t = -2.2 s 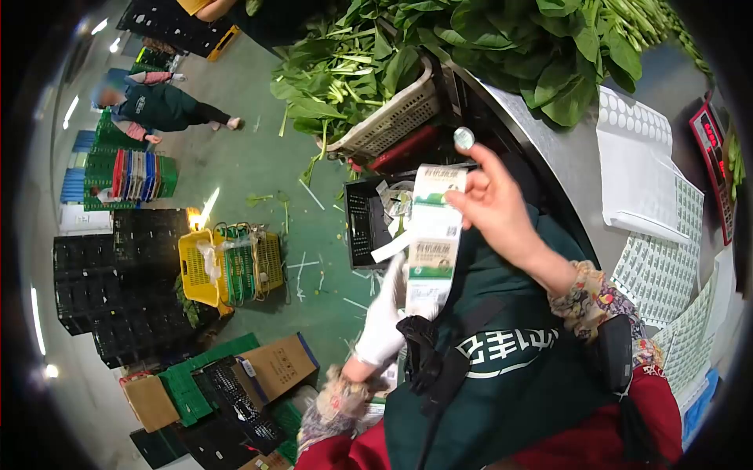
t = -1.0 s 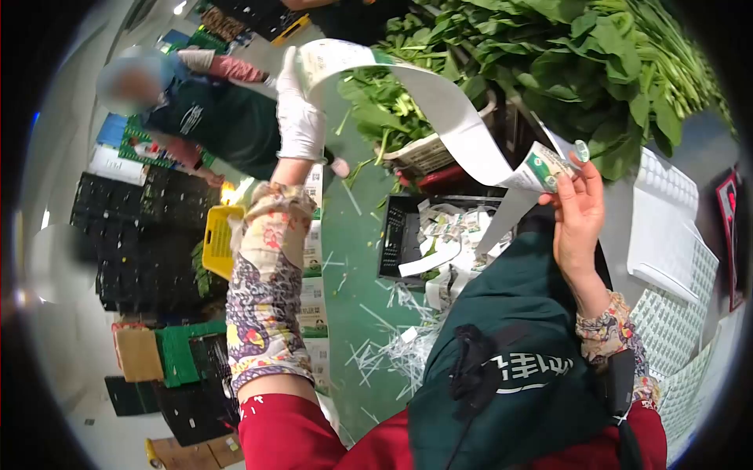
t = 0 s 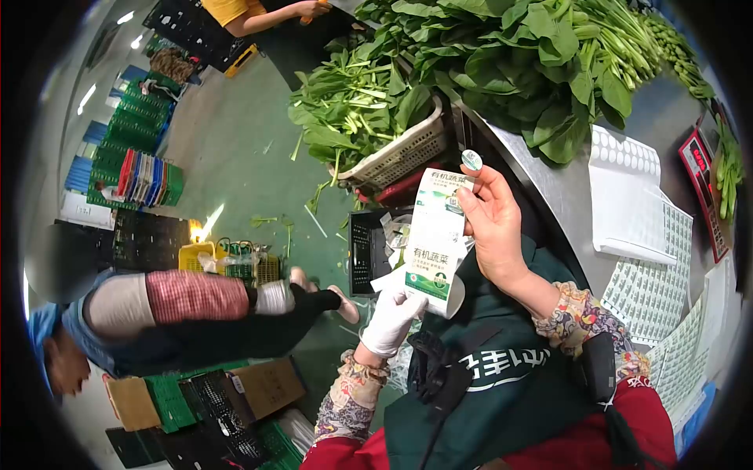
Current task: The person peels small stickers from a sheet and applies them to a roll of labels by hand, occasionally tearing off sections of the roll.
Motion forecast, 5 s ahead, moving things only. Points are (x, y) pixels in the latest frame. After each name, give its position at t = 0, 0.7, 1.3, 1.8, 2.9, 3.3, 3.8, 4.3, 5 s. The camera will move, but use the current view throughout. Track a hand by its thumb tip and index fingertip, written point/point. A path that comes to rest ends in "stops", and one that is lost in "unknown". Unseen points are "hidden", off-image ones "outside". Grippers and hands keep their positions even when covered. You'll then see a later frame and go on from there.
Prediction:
long strip of green and white labels: (437, 241) (423, 266) (432, 274) (547, 276) (496, 294) (479, 301) (457, 302) (473, 302) hidden
partly used folded sticker sheet: (628, 194) (628, 194) (626, 204) (612, 221) (546, 215) (551, 229) (546, 245) (564, 258) (648, 289)
left hand: (415, 292)/(426, 276) (416, 274)/(424, 267) (413, 254)/(402, 252) (576, 227)/(558, 191) (501, 254)/(475, 208) (488, 257)/(454, 197) (466, 249)/(466, 222) (447, 232)/(454, 226) (592, 209)/(583, 219)
right hand: (463, 192)/(462, 169) (436, 262)/(455, 270) (643, 160)/(643, 131) (640, 259)/(641, 247) (623, 231)/(626, 184) (619, 242)/(610, 208) (617, 251)/(610, 216) (638, 268)/(634, 257) (698, 284)/(699, 285)

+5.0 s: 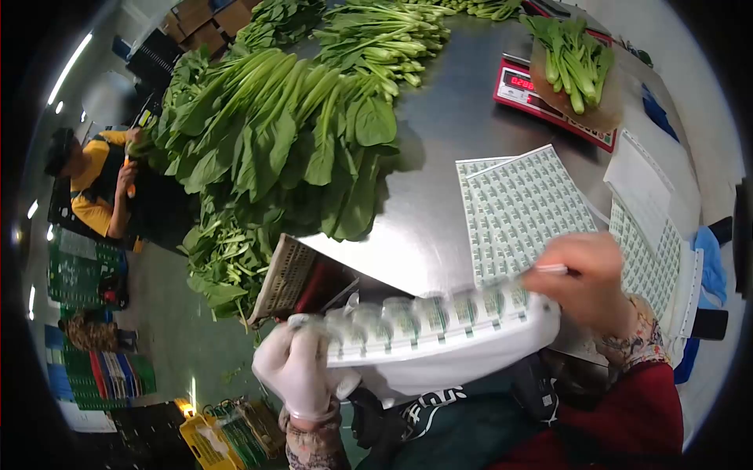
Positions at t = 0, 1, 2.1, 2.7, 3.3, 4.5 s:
long strip of green and white labels: hidden (389, 289) (301, 385) (258, 365) (294, 365) (278, 360)
partly used folded sticker sheet: (435, 335) (465, 251) (439, 264) stops
small oval sticker: hidden hidden hidden (268, 335) (274, 342) (234, 343)
small oval sticker: hidden hidden hidden (260, 327) (269, 332) (227, 316)
left hand: (313, 321)/(315, 329) (372, 235)/(379, 227) (284, 394)/(295, 395) (245, 365)/(258, 358) (283, 356)/(295, 356) (296, 375)/(290, 362)
right hand: (516, 281)/(527, 273) (499, 170)/(494, 169) (317, 344)/(299, 333) (292, 366)/(274, 343) (303, 372)/(281, 347) (246, 364)/(234, 317)

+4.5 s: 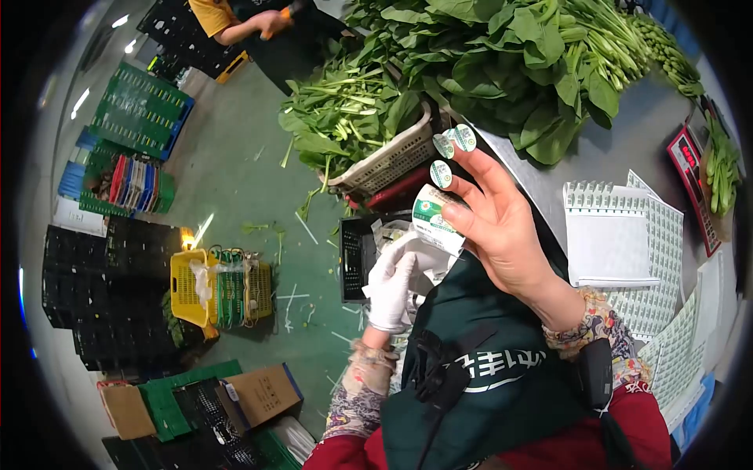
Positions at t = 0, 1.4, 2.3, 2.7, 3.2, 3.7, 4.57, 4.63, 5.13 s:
long strip of green and white labels: (435, 229) (420, 246) (430, 213) (442, 217) (389, 264) (441, 203) (438, 216) (438, 210) (448, 212)
small oval sticker: (440, 174) (417, 198) (454, 103) (462, 118) (465, 128) (463, 114) (460, 138) (460, 139) (467, 146)
small oval sticker: (465, 137) (433, 179) (484, 91) (486, 105) (492, 119) (498, 105) (495, 120) (495, 120) (501, 129)
small oval sticker: (444, 145) hidden (466, 95) (472, 110) (476, 123) (477, 106) (475, 123) (475, 125) (482, 134)
left hand: (412, 259)/(410, 241) (419, 261)/(399, 227) (400, 452)/(372, 432) outside/(403, 467) (187, 185)/(178, 184) (318, 302)/(298, 290) (327, 319)/(309, 302) (310, 299)/(293, 283) (317, 334)/(308, 321)
right hand: (452, 208)/(456, 146) (427, 251)/(433, 184) (465, 143)/(474, 101) (474, 152)/(479, 116) (471, 164)/(485, 123) (468, 155)/(485, 111) (469, 174)/(487, 126) (468, 176)/(486, 126) (475, 182)/(491, 135)

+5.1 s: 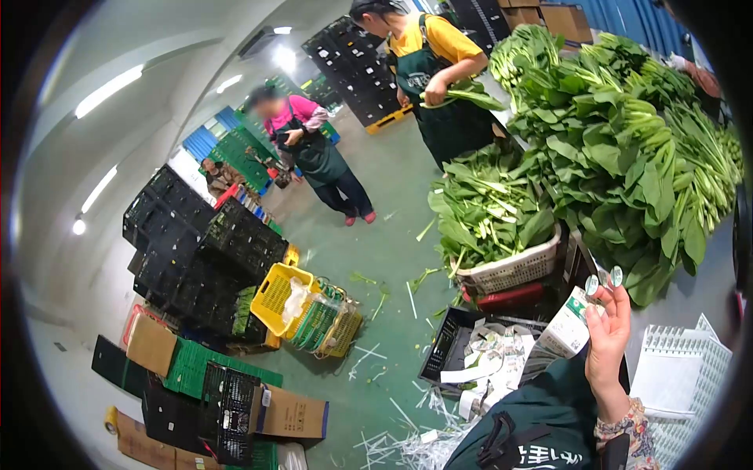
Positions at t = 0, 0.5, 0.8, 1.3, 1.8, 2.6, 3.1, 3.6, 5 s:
long strip of green and white labels: (565, 329) (565, 329) (552, 338) (542, 332) (515, 362) (518, 357) (510, 373) (511, 369) (611, 373)
partly used folded sticker sheet: (667, 374) (667, 374) (667, 374) (667, 374) (667, 374) (667, 374) (667, 374) (667, 374) (650, 395)
small oval sticker: (592, 284) (590, 288) (584, 289) (561, 298) (535, 314) hidden hidden hidden hidden
small oval sticker: (616, 276) (613, 280) (607, 281) (585, 289) (556, 300) (551, 308) hidden hidden hidden
small oval sticker: (604, 277) (600, 283) (594, 284) (572, 292) hidden hidden hidden hidden hidden
left hand: (404, 392)/(400, 378) (388, 345)/(389, 342) (418, 237)/(408, 218) (383, 428)/(385, 416) (496, 374)/(503, 370) (502, 369)/(509, 366) (505, 359)/(512, 361) (501, 368)/(504, 366) (634, 349)/(636, 340)
right hand: (589, 312)/(609, 279) (589, 312)/(606, 281) (582, 315)/(599, 285) (563, 322)/(577, 292) (536, 337)/(552, 305) (542, 336)/(546, 319) (523, 369)/(536, 340) (519, 371)/(518, 381) (650, 352)/(652, 347)

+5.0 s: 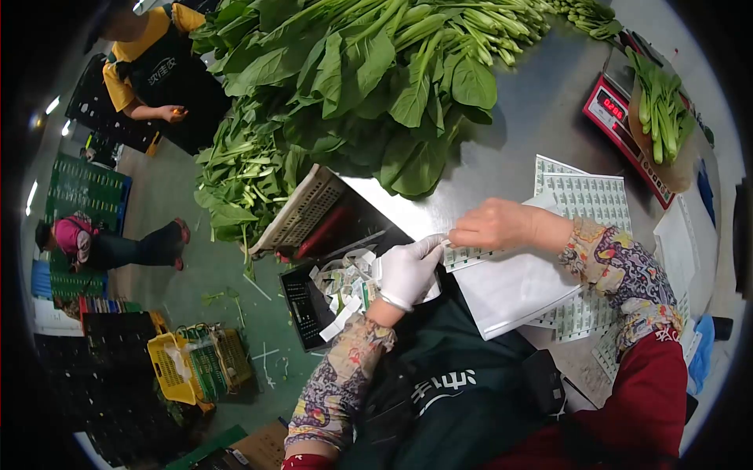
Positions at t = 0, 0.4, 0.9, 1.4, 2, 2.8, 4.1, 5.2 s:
long strip of green and white labels: (426, 288) (353, 298) (320, 343) (313, 358) (315, 358) (302, 336) (313, 349) (323, 355)
partly used folded sticker sheet: (513, 273) (489, 270) (499, 261) (499, 261) (499, 261) (499, 261) (499, 261) (404, 298)
small oval sticker: hidden hidden (292, 267) (278, 288) (287, 289) (298, 291) hidden hidden
left hand: (442, 247)/(440, 235) (328, 265)/(324, 246) (300, 351)/(309, 344) (298, 342)/(309, 338) (306, 349)/(315, 345) (306, 354)/(319, 346) (290, 337)/(306, 339) (308, 306)/(308, 300)
right hand: (464, 244)/(464, 238) (452, 278)/(433, 230) (338, 314)/(309, 293) (313, 356)/(281, 315) (313, 356)/(289, 307) (305, 322)/(307, 298) (365, 344)/(370, 327) (428, 272)/(409, 236)

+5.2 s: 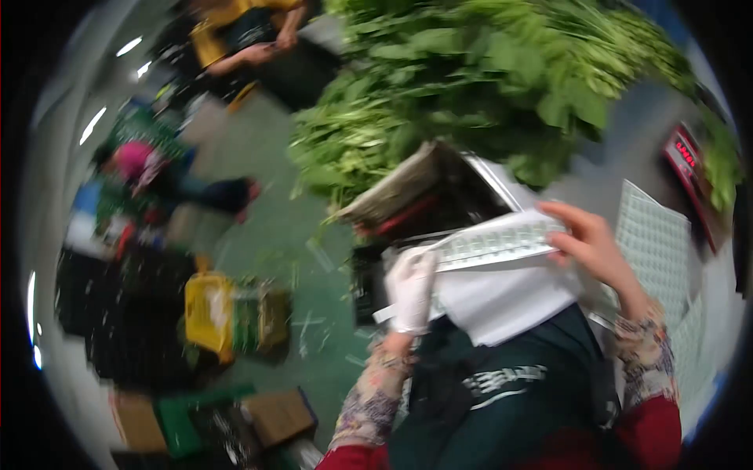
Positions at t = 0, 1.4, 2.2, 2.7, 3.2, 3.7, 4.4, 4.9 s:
long strip of green and white labels: (433, 308) (460, 339) (536, 260) (512, 262) (487, 264) (488, 263) (454, 278) (432, 278)
partly used folded sticker sheet: (504, 276) (553, 287) (594, 281) (596, 277) (568, 282) (562, 283) (587, 244) (587, 244)
small oval sticker: hidden hidden hidden hidden hidden (557, 200) (492, 212) (422, 225)
left hand: (433, 255)/(432, 251) (487, 278)/(489, 249) (550, 220)/(550, 217) (557, 213)/(556, 217) (472, 205)/(478, 193) (472, 214)/(480, 203) (402, 245)/(409, 215) (383, 254)/(389, 229)
right hand: (555, 238)/(542, 207) (664, 237)/(657, 218) (634, 219)/(632, 200) (628, 210)/(626, 204) (570, 252)/(578, 196) (584, 223)/(565, 202) (486, 256)/(513, 201) (450, 267)/(434, 231)

